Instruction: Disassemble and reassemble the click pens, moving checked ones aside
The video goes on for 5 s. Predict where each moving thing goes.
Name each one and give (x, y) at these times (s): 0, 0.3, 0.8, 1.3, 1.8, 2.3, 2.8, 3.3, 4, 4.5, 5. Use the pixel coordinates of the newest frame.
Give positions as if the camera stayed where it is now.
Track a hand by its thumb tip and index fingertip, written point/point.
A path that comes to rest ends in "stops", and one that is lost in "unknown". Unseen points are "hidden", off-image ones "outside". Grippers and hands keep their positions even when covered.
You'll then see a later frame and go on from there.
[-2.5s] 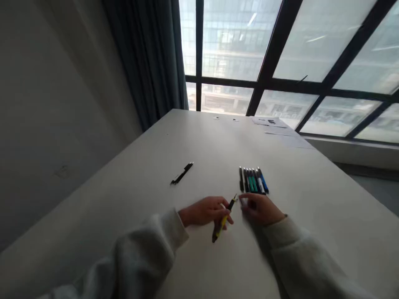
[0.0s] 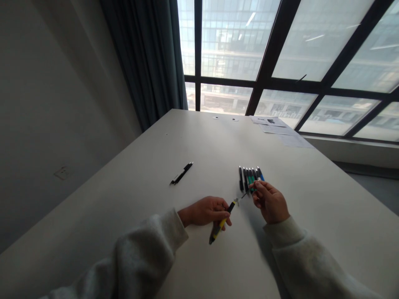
yellow and black click pen: (222, 223) (221, 218) (217, 207) (218, 207) (218, 207) (219, 207) (214, 212) (215, 216) stops
thin ink refill: (251, 189) (245, 196) (232, 217) stops
left hand: (233, 215)/(228, 215) (231, 209)/(227, 209) (226, 196)/(221, 198) (227, 197)/(221, 199) unknown
right hand: (255, 182)/(256, 185) (245, 191)/(247, 187) (231, 213)/(233, 212) (230, 209)/(232, 212) (230, 208)/(231, 211) (240, 196)/(244, 200) (242, 193)/(247, 198) (239, 195)/(243, 200) (239, 195)/(243, 200) (241, 194)/(240, 197) (239, 205)/(236, 198)

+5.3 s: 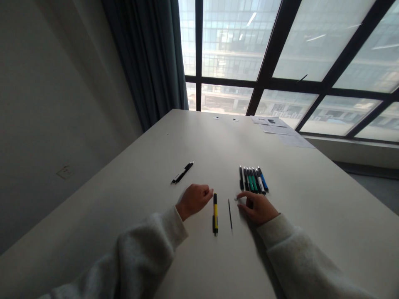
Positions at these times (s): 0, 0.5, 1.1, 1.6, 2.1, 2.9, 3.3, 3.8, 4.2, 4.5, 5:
yellow and black click pen: (216, 214) (216, 214) (216, 214) (214, 214) (207, 207) (212, 196) (215, 206) (216, 210) (217, 210) (218, 210) (216, 203)
thin ink refill: (230, 214) (230, 214) (230, 214) (230, 213) (229, 213) (233, 206) (247, 190) (252, 189) (242, 195) (237, 198) hidden
small pen spring: (236, 194) (238, 194) (240, 200) stops
left hand: (213, 190)/(205, 200) (213, 190)/(205, 200) (215, 192)/(206, 200) (219, 207)/(212, 205) (216, 201)/(212, 201) (214, 186)/(214, 191) (220, 199)/(222, 202) (222, 205)/(222, 207) (222, 207)/(223, 207) (222, 206)/(223, 208) (217, 195)/(221, 199)
right hand: (240, 205)/(237, 200) (242, 206)/(240, 201) (240, 200)/(241, 203) (226, 217)/(232, 220) (232, 214)/(233, 218) (233, 207)/(234, 211) (244, 194)/(245, 190) (250, 191)/(250, 190) (242, 198)/(241, 199) (237, 202)/(232, 194) (241, 203)/(239, 196)

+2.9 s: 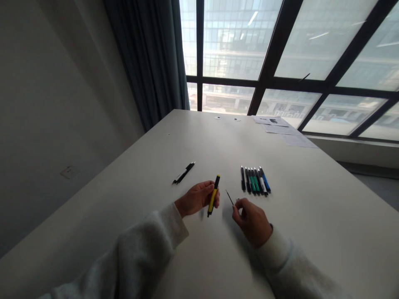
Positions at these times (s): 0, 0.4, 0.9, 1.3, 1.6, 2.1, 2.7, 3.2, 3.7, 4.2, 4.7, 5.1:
yellow and black click pen: (213, 196) (216, 207) (217, 211) (219, 211) (220, 211) (218, 204) (216, 201) (218, 202) (218, 206) stops
thin ink refill: (234, 207) (249, 191) (254, 190) (244, 196) (239, 199) hidden hidden hidden hidden hidden hidden hidden
small pen spring: (242, 202) (242, 202) (242, 202) (242, 202) (242, 202) (242, 202) (245, 203) (242, 178) (224, 186) (224, 190) stops
left hand: (215, 186)/(216, 191) (222, 200)/(224, 202) (223, 206)/(224, 208) (224, 207)/(225, 208) (223, 207)/(225, 208) (219, 196)/(223, 200) (215, 192)/(219, 195) (216, 198)/(219, 197) (218, 204)/(219, 202) stops
right hand: (235, 207)/(236, 211) (246, 194)/(247, 191) (252, 191)/(252, 191) (244, 198)/(243, 200) (239, 203)/(233, 195) (243, 203)/(241, 196) (248, 202)/(245, 206) (247, 185)/(242, 181) (232, 184)/(230, 183) (229, 188)/(227, 186) stops

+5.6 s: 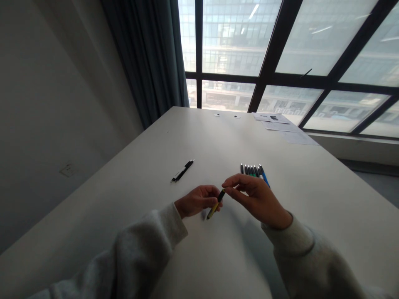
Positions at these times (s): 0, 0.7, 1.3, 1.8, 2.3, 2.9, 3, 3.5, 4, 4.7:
yellow and black click pen: (216, 204) (216, 204) (216, 204) (225, 199) (227, 202) (226, 199) (226, 197) (219, 187) (213, 180) (209, 177)
silver pen tip cone: hidden (237, 197) (235, 184) (249, 171) (250, 184) (248, 188) (248, 189) (242, 190) hidden hidden
left hand: (218, 201)/(220, 200) (217, 200)/(218, 200) (217, 201)/(219, 200) (230, 190)/(232, 194) (233, 196)/(235, 199) (234, 197)/(233, 196) (234, 199)/(232, 196) (226, 191)/(229, 189) (220, 182)/(221, 184) (213, 178)/(215, 180)
right hand: (226, 190)/(223, 188) (242, 208)/(234, 197) (236, 187)/(233, 185) (255, 174)/(253, 169) (256, 188)/(251, 184) (248, 192)/(246, 189) (247, 194)/(246, 193) (241, 181)/(242, 200) (233, 182)/(240, 202) (228, 178)/(228, 208)

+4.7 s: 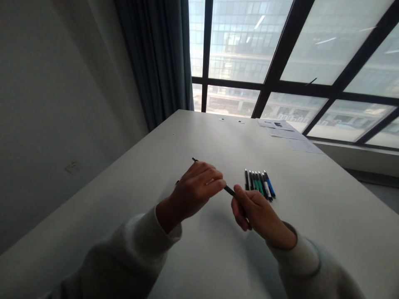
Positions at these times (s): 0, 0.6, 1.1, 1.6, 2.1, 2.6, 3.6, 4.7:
yellow and black click pen: (218, 182) (217, 179) (220, 188) (207, 189) (208, 188) (209, 183) (228, 192) (239, 180)
left hand: (222, 183)/(224, 186) (221, 183)/(228, 183) (222, 169)/(235, 175) (210, 163)/(203, 185) (212, 160)/(207, 186) (207, 163)/(207, 183) (237, 202)/(245, 199) (241, 195)/(249, 188)
right hand: (236, 185)/(236, 215) (235, 187)/(236, 209) (218, 213)/(214, 226) (215, 225)/(214, 226) (207, 237)/(210, 246) (210, 230)/(210, 238) (192, 246)/(201, 251) (193, 251)/(196, 250)

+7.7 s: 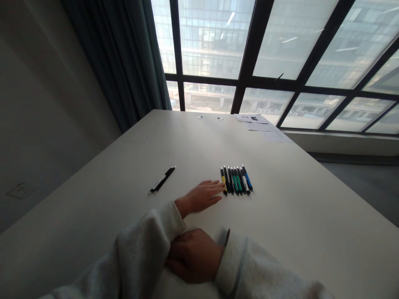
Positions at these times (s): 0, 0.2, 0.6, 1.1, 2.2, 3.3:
black click pen: (163, 180) (163, 180) (163, 180) (163, 179) (165, 181) (218, 163)
left hand: (220, 198)/(227, 190) (220, 197)/(226, 188) (211, 184)/(215, 178) (168, 179)/(165, 176) (161, 184)/(164, 183) (175, 167)/(170, 158)
right hand: (166, 268)/(170, 264) (166, 267)/(170, 264) (166, 267)/(170, 265) (166, 268)/(178, 265) (168, 257)/(179, 258) (263, 171)/(266, 159)

